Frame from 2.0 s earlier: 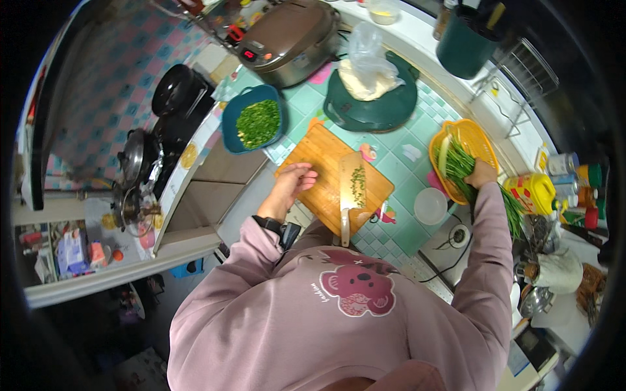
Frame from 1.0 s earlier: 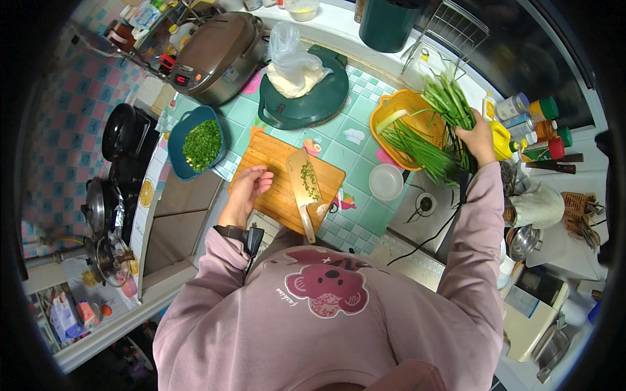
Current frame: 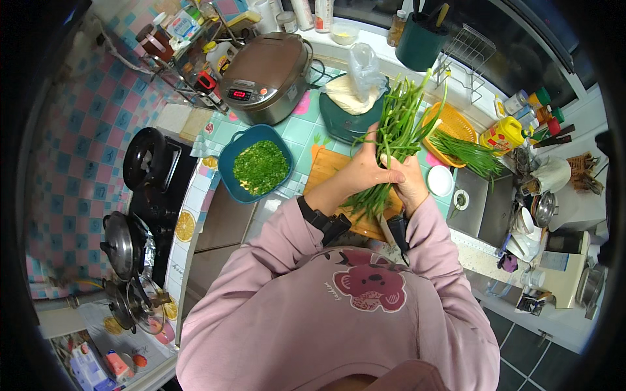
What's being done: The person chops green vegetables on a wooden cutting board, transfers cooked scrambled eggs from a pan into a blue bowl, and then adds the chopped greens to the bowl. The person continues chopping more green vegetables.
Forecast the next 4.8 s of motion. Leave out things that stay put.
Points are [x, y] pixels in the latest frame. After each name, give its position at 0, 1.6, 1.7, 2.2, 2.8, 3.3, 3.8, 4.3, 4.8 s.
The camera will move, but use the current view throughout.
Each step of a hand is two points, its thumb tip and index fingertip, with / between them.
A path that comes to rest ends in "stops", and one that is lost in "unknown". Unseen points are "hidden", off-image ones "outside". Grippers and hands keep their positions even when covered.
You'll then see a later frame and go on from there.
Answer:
bunch of green chives: [393, 147] [331, 181] [330, 181] [336, 174] [347, 189] [340, 192] [340, 193] [342, 192] [339, 187]
kitchen cleaver: [382, 221] [378, 205] [378, 205] [384, 220] [365, 199] [364, 201] [359, 192] [356, 188] [408, 197]
left hand: [403, 178]/[388, 126] [331, 182]/[345, 160] [329, 186]/[340, 159] [335, 182]/[335, 170] [355, 202]/[349, 183] [347, 207]/[346, 185] [345, 205]/[347, 187] [339, 202]/[341, 185] [334, 197]/[335, 178]
right hand: [382, 154]/[381, 136] [382, 223]/[391, 214] [381, 229]/[389, 217] [402, 252]/[403, 245] [366, 226]/[374, 230] [367, 226]/[375, 233] [365, 216]/[370, 228] [360, 211]/[365, 223] [402, 224]/[409, 225]

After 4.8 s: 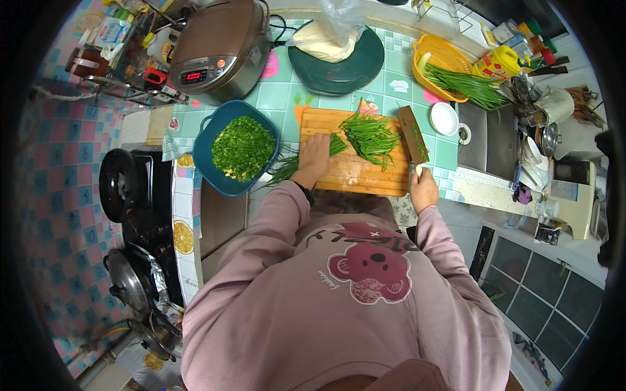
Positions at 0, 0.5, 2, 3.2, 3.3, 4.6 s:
bunch of green chives: [335, 147] [334, 146] [331, 143] [330, 152] [331, 152] [328, 158]
kitchen cleaver: [414, 143] [412, 147] [417, 143] [416, 149] [416, 149] [379, 158]
left hand: [331, 159]/[327, 138] [332, 158]/[328, 138] [335, 149]/[328, 133] [356, 160]/[351, 123] [356, 161]/[353, 124] [361, 164]/[352, 139]
right hand: [413, 172]/[420, 172] [407, 176]/[415, 172] [364, 153]/[366, 128] [402, 175]/[412, 165] [404, 178]/[415, 170] [393, 185]/[400, 191]

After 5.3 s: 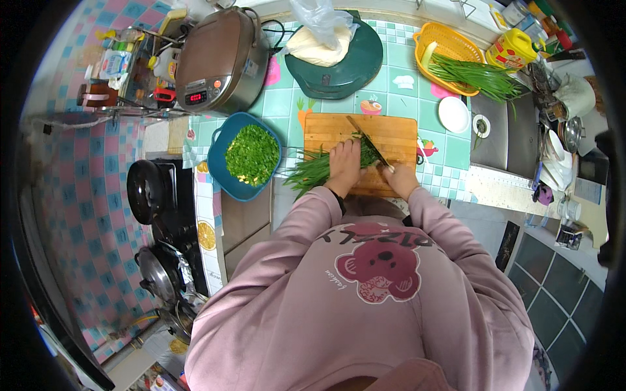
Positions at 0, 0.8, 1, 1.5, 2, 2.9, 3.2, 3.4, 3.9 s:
kitchen cleaver: [371, 144] [374, 152] [368, 149] [382, 167] [369, 151] [377, 165] [365, 152] [363, 147] [377, 167]
right hand: [383, 170]/[390, 175] [384, 178]/[394, 187] [379, 173]/[389, 183] [397, 198]/[406, 205] [379, 176]/[389, 185] [390, 194]/[401, 202] [378, 178]/[388, 184] [373, 170]/[380, 172] [390, 198]/[400, 205]

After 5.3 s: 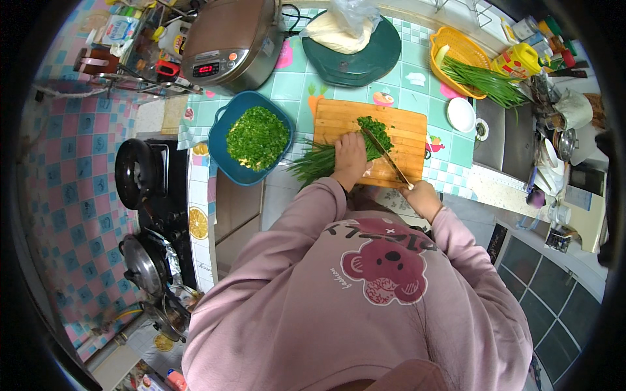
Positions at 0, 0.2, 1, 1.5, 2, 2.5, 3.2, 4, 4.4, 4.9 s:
kitchen cleaver: [386, 156] [386, 157] [389, 157] [385, 157] [371, 138] [382, 156] [373, 139] [364, 139] [380, 144] [378, 153]
right hand: [399, 191]/[410, 199] [399, 192]/[409, 200] [400, 192]/[408, 201] [396, 189]/[405, 203] [382, 169]/[386, 172] [394, 188]/[406, 202] [385, 174]/[389, 177] [379, 169]/[384, 174] [393, 178]/[399, 190] [393, 187]/[400, 196]

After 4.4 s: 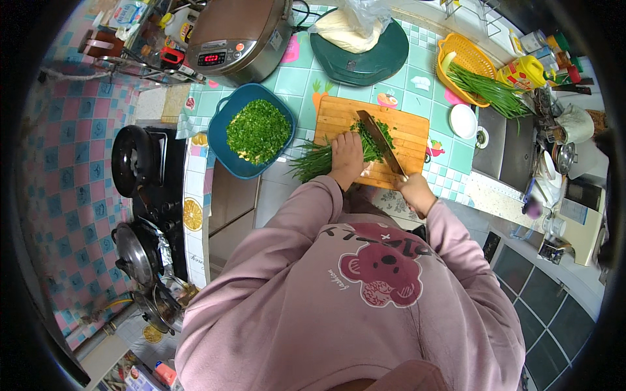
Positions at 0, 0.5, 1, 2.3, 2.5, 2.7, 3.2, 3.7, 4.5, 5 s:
kitchen cleaver: [381, 145] [378, 154] [367, 136] [375, 144] [377, 152] [374, 153] [365, 138] [375, 154] [374, 147] [367, 150]
right hand: [392, 180]/[398, 192] [392, 188]/[398, 198] [378, 168]/[381, 175] [385, 179]/[393, 193] [389, 186]/[398, 201] [387, 185]/[395, 195] [378, 170]/[381, 179] [388, 190]/[397, 200] [385, 181]/[391, 191] [384, 183]/[388, 188]

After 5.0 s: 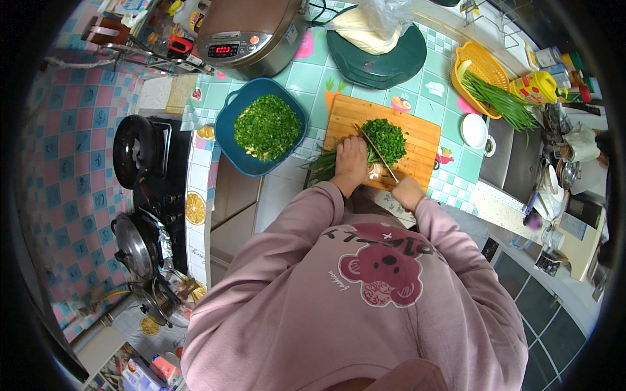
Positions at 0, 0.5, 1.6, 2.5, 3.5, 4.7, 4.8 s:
kitchen cleaver: [377, 152] [379, 149] [381, 158] [382, 161] [380, 160] [366, 146] [364, 144]
right hand: [392, 186]/[395, 192] [390, 184]/[397, 193] [393, 194]/[401, 206] [394, 197]/[402, 210] [393, 195]/[400, 206] [381, 181]/[387, 191] [378, 178]/[385, 187]

